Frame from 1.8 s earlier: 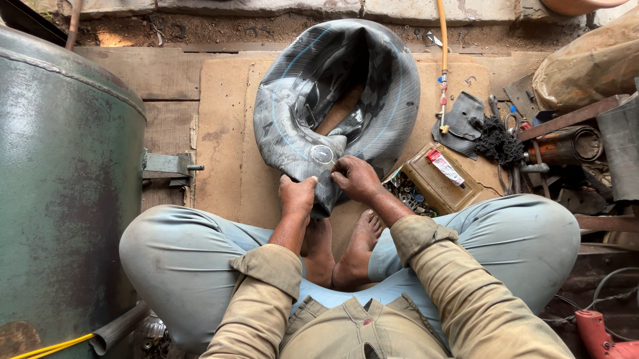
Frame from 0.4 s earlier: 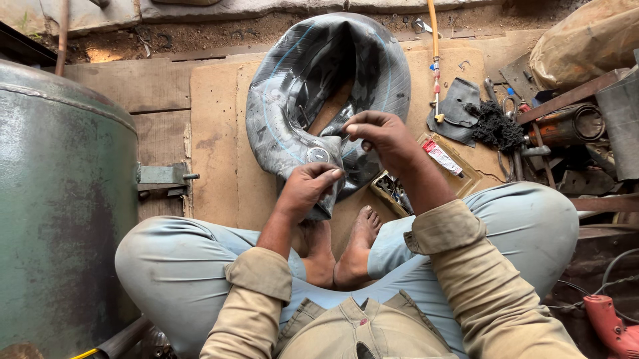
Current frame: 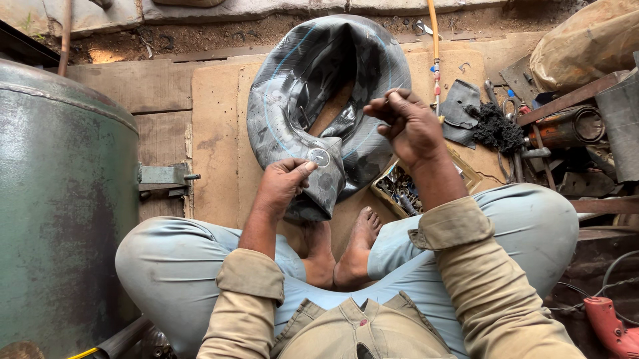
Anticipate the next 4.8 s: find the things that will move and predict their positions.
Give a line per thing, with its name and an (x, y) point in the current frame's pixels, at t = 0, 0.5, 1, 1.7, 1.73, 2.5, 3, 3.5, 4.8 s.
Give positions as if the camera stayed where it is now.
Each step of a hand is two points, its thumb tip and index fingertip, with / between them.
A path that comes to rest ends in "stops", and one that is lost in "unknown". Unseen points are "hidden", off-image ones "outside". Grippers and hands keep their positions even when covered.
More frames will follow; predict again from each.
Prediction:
thin thread with needle: (344, 138) (358, 132) (363, 127) (374, 126) (374, 126) (391, 124) (382, 127) (372, 119) (378, 120)
left hand: (312, 164)/(314, 168) (304, 168)/(303, 166) (273, 166)/(270, 168) (278, 157)/(275, 160) (285, 158)/(283, 160) (381, 134)/(386, 102) (370, 125)/(372, 131) (363, 117)/(368, 113) (374, 126)/(373, 116)
right hand: (394, 96)/(391, 94) (436, 75)/(431, 75) (488, 61)/(485, 61) (532, 54)/(528, 53) (530, 53)/(527, 53) (401, 122)/(396, 120) (393, 133)/(397, 127) (382, 121)/(369, 117) (385, 118)/(371, 112)

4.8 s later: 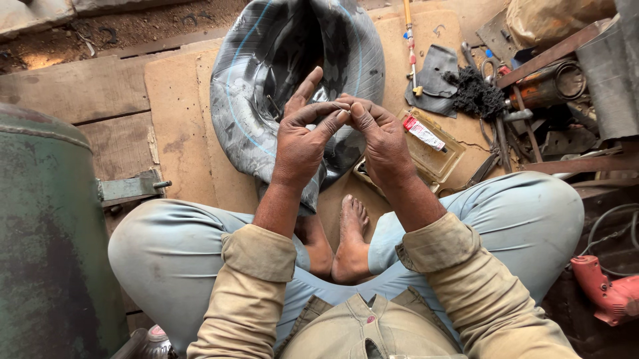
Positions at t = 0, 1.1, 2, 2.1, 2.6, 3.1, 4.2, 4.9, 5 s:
thin thread with needle: (350, 110) (350, 129) (344, 130) (343, 132) (343, 137) (344, 135) (340, 140) stops
left hand: (346, 118)/(344, 107) (347, 137)/(346, 129) (340, 139)/(339, 133) (340, 140)/(340, 135) (339, 143)/(338, 140) (339, 142)/(337, 140) (335, 147)/(333, 146) stops
right hand: (358, 108)/(342, 102) (358, 124)/(346, 135) (352, 124)/(343, 134) (352, 124)/(342, 135) (351, 128)/(344, 144) stops

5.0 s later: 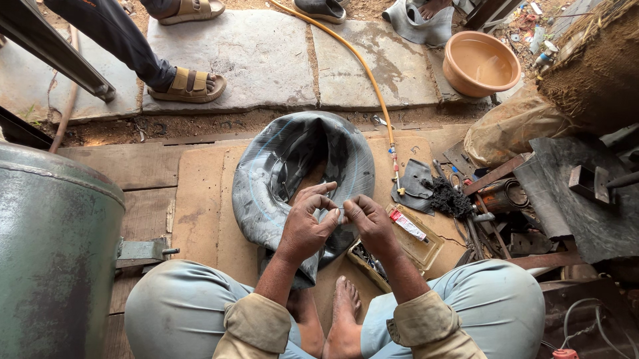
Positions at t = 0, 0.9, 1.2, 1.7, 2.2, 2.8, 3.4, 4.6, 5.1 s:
thin thread with needle: (341, 208) (341, 208) (343, 208) (341, 208) (342, 205) (334, 196) (344, 208) stops
left hand: (337, 213)/(335, 214) (336, 210)/(334, 210) (338, 210)/(335, 209) (338, 210)/(335, 209) (336, 210)/(334, 209) (325, 201)/(324, 200) (339, 213)/(336, 211) (346, 219)/(344, 218) (340, 211)/(339, 212)
right hand: (348, 203)/(344, 211) (348, 203)/(343, 213) (346, 202)/(344, 215) (348, 206)/(346, 212) (354, 198)/(344, 202) (350, 209)/(344, 203) (348, 203)/(346, 214) (350, 200)/(352, 215) (356, 194)/(363, 219)

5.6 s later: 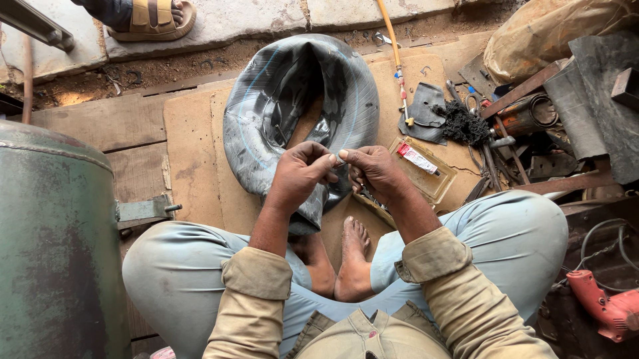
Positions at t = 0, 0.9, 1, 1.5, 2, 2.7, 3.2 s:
thin thread with needle: (338, 157) (339, 158) (339, 159) (339, 159) (344, 174) (340, 164) (345, 160)
left hand: (334, 157)/(333, 159) (334, 162)/(332, 161) (334, 163)/(332, 163) (340, 167)/(338, 165) (339, 167)/(348, 165) stops
right hand: (345, 153)/(348, 166) (341, 152)/(346, 166) (342, 150)/(348, 168) (341, 148)/(346, 166) (382, 200)/(383, 195) (369, 154)/(368, 146) (370, 145)/(365, 130)

